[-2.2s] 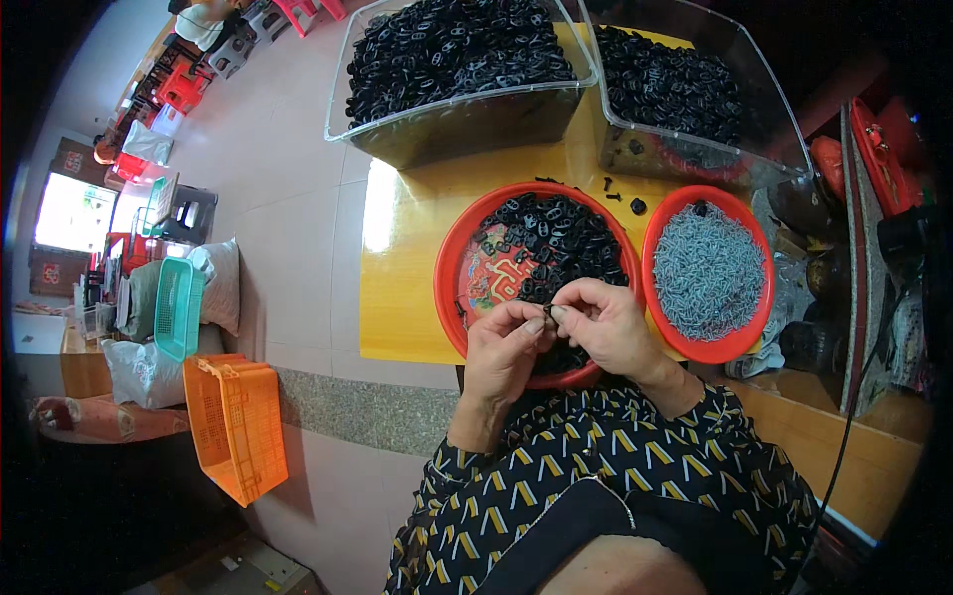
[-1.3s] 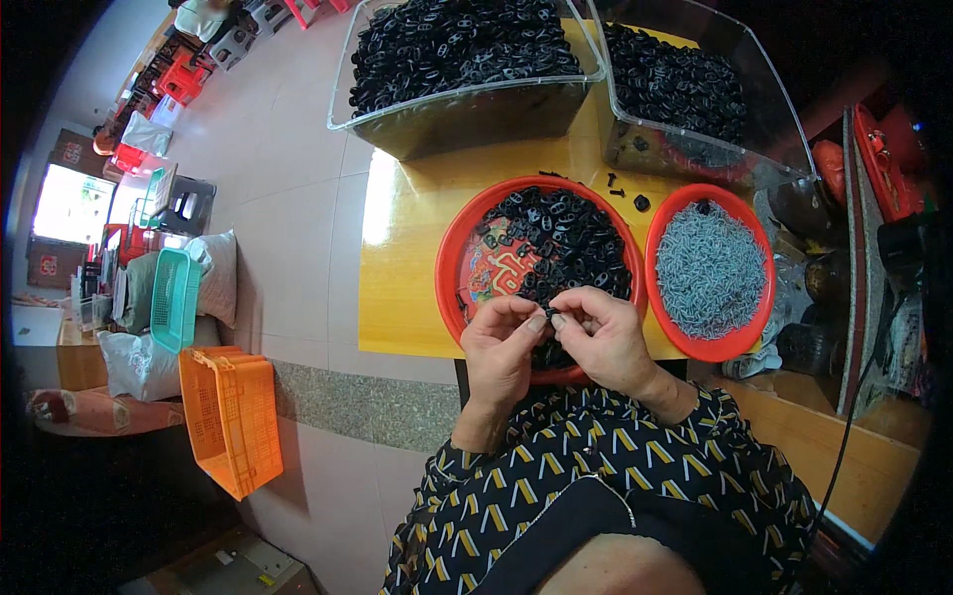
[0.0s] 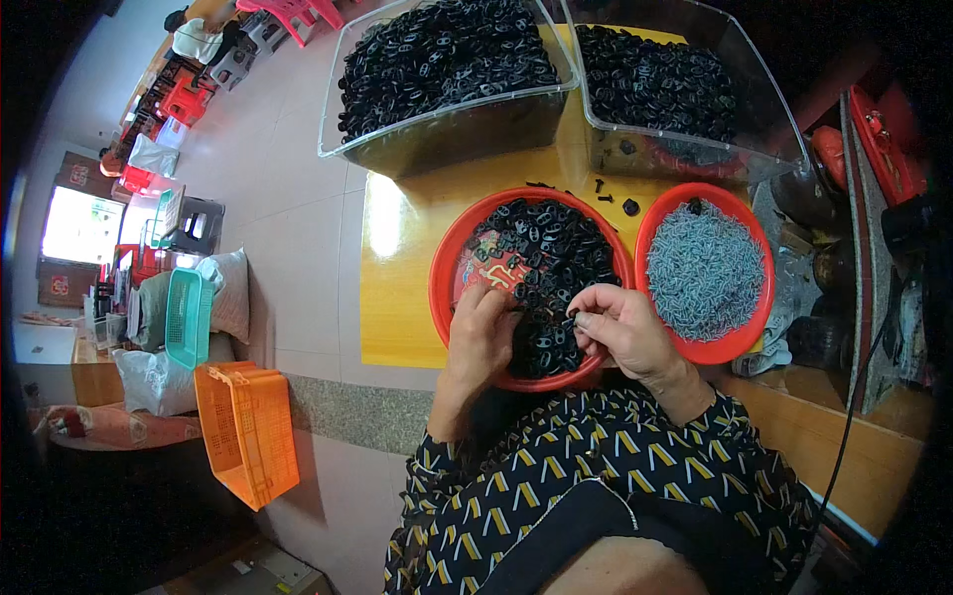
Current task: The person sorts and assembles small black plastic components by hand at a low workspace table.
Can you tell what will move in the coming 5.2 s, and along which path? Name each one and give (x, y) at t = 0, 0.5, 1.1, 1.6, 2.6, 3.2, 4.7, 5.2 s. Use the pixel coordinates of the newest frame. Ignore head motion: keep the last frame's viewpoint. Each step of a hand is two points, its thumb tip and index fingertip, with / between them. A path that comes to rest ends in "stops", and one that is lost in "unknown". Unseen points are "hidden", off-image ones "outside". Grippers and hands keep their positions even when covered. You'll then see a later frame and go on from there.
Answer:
small black plastic buckle bar: (573, 317) (555, 315) (547, 313) (542, 319) (542, 329) (542, 331) hidden hidden
black plastic oval buckle frame: hidden (544, 334) (533, 342) (524, 332) (527, 336) (533, 337) stops
left hand: (512, 318)/(511, 305) (541, 347)/(539, 335) (537, 351)/(536, 323) (524, 337)/(525, 317) (529, 348)/(522, 319) (538, 352)/(529, 321) (543, 355)/(542, 330) (532, 353)/(526, 317)
right hand: (579, 316)/(571, 315) (564, 314)/(553, 309) (558, 310)/(545, 307) (551, 314)/(542, 315) (549, 330)/(550, 328) (548, 332)/(550, 330) (549, 344)/(543, 334) (546, 332)/(545, 328)

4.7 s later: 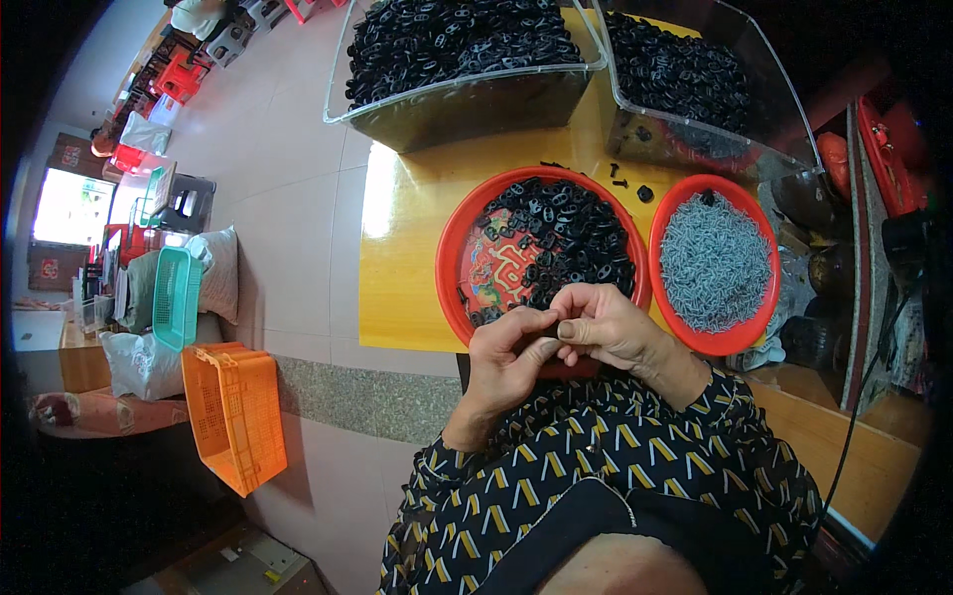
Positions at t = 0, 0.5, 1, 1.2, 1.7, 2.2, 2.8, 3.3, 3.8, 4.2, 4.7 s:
small black plastic buckle bar: hidden hidden hidden hidden hidden hidden (536, 314) (565, 299) (560, 307) (554, 312) (549, 319)
left hand: (555, 341)/(555, 315) (543, 338)/(538, 300) (499, 299)/(505, 283) (506, 291)/(511, 281) (464, 304)/(472, 288) (466, 312)/(464, 306) (504, 323)/(504, 313) (527, 320)/(531, 313) (532, 316)/(537, 308) (530, 314)/(528, 293) (534, 324)/(527, 296)
right hand: (563, 329)/(556, 319) (561, 317)/(559, 313) (611, 255)/(600, 249) (576, 288)/(573, 278) (534, 301)/(529, 296) (518, 312)/(510, 304) (540, 308)/(542, 306) (566, 310)/(557, 291) (571, 313)/(560, 302) (561, 321)/(554, 305) (556, 326)/(558, 314)

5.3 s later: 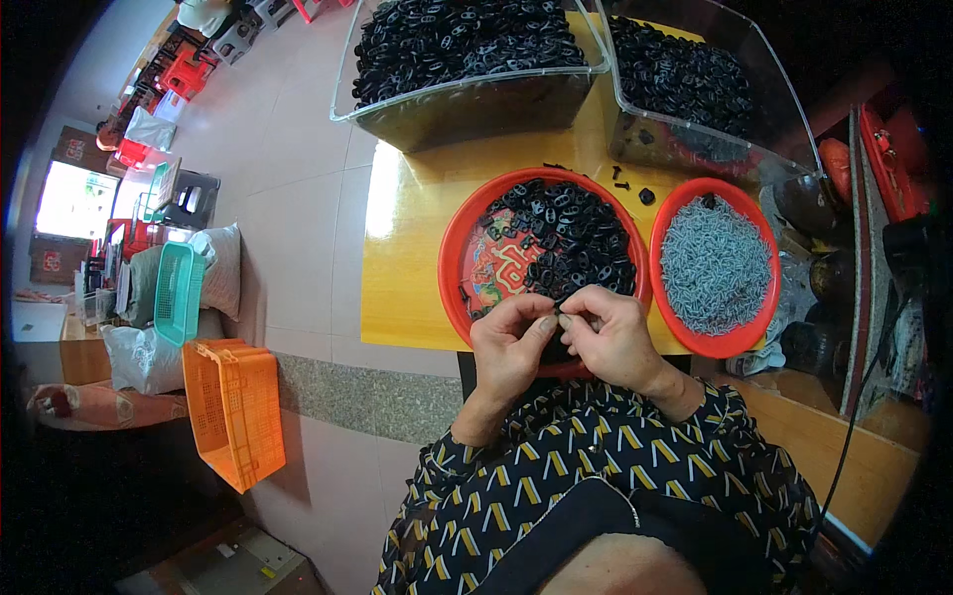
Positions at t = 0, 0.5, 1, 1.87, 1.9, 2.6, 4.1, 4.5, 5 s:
small black plastic buckle bar: (557, 311) (590, 293) (584, 296) (561, 301) (562, 301) (559, 317) hidden hidden hidden
black plastic oval buckle frame: hidden hidden (527, 287) (550, 316) (551, 316) (541, 322) (552, 335) stops
left hand: (550, 320)/(547, 302) (530, 277)/(531, 258) (525, 290)/(524, 270) (550, 330)/(547, 303) (552, 331)/(548, 303) (545, 339)/(532, 304) (555, 350)/(551, 315) (559, 352)/(558, 322) (559, 349)/(556, 322)
right hand: (566, 316)/(567, 315) (594, 299)/(591, 286) (589, 301)/(582, 288) (569, 304)/(561, 292) (570, 304)/(561, 292) (566, 324)/(566, 314) (564, 332)/(560, 325) (568, 339)/(562, 329) (563, 337)/(555, 327)

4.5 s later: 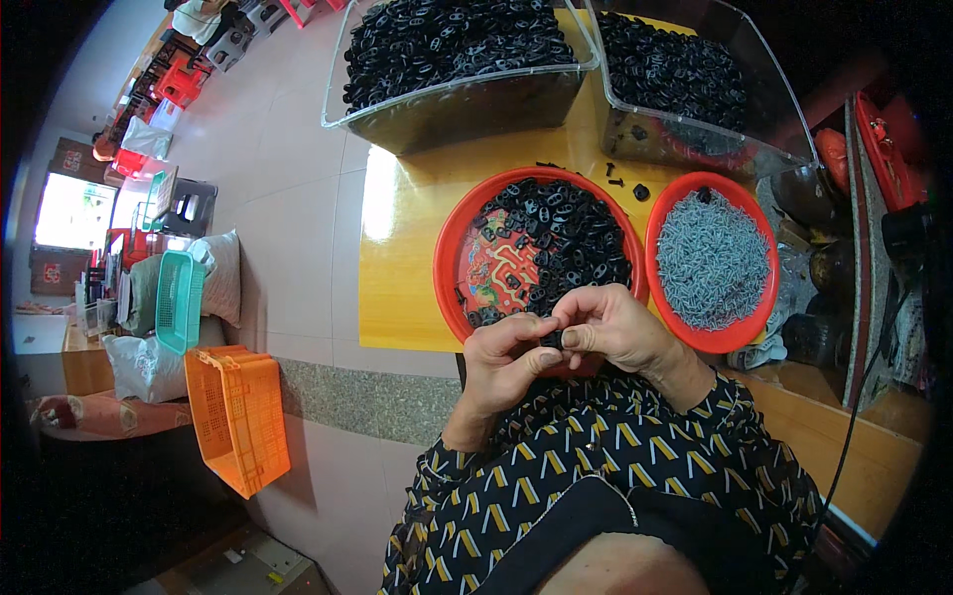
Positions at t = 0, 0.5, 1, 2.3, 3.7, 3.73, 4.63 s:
left hand: (556, 352)/(554, 322) (556, 350)/(552, 322) (556, 340)/(549, 312) (557, 353)/(557, 321) (558, 349)/(549, 311) (560, 351)/(552, 313) (456, 312)/(449, 293)
right hand: (564, 339)/(558, 329) (559, 337)/(550, 327) (555, 328)/(547, 318) (565, 335)/(561, 333) (559, 329)/(561, 335) (559, 330)/(563, 336) (527, 285)/(524, 276)

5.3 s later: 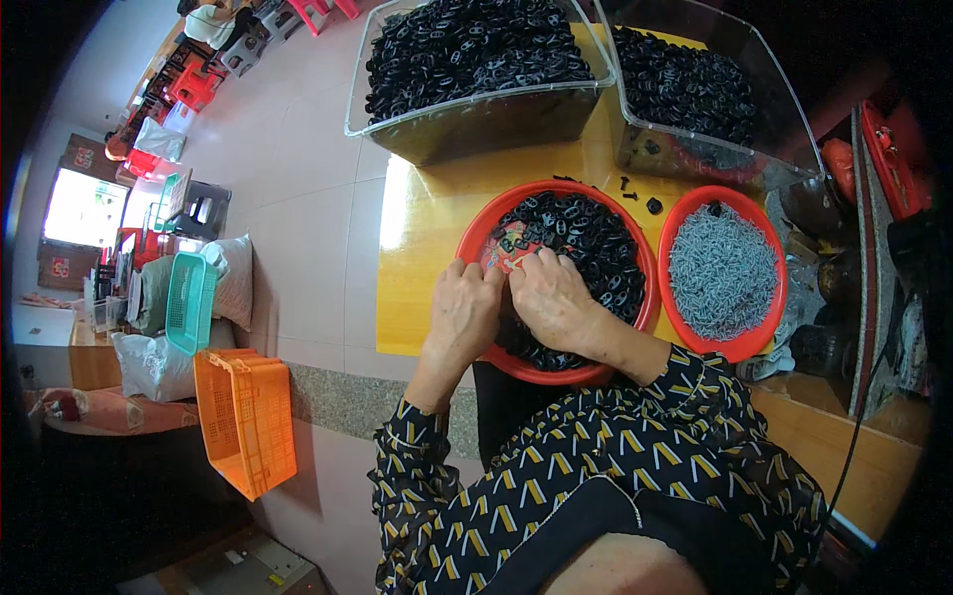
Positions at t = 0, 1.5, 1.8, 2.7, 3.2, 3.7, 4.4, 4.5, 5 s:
small black plastic buckle bar: hidden (561, 316) (562, 317) (571, 330) (603, 306) (608, 301) (571, 314) stops
left hand: (488, 294)/(490, 286) (549, 321)/(554, 316) (549, 324)/(554, 319) (566, 335)/(566, 334) (547, 276)/(546, 266) (553, 292)/(553, 285) (550, 323)/(546, 308) (546, 324)/(543, 304) (552, 336)/(553, 305)
right hand: (528, 297)/(529, 285) (568, 324)/(566, 315) (568, 321)/(566, 313) (578, 334)/(577, 330) (605, 314)/(601, 305) (611, 305)/(606, 298) (582, 313)/(575, 308) (584, 312)/(578, 306) (582, 322)/(579, 317)

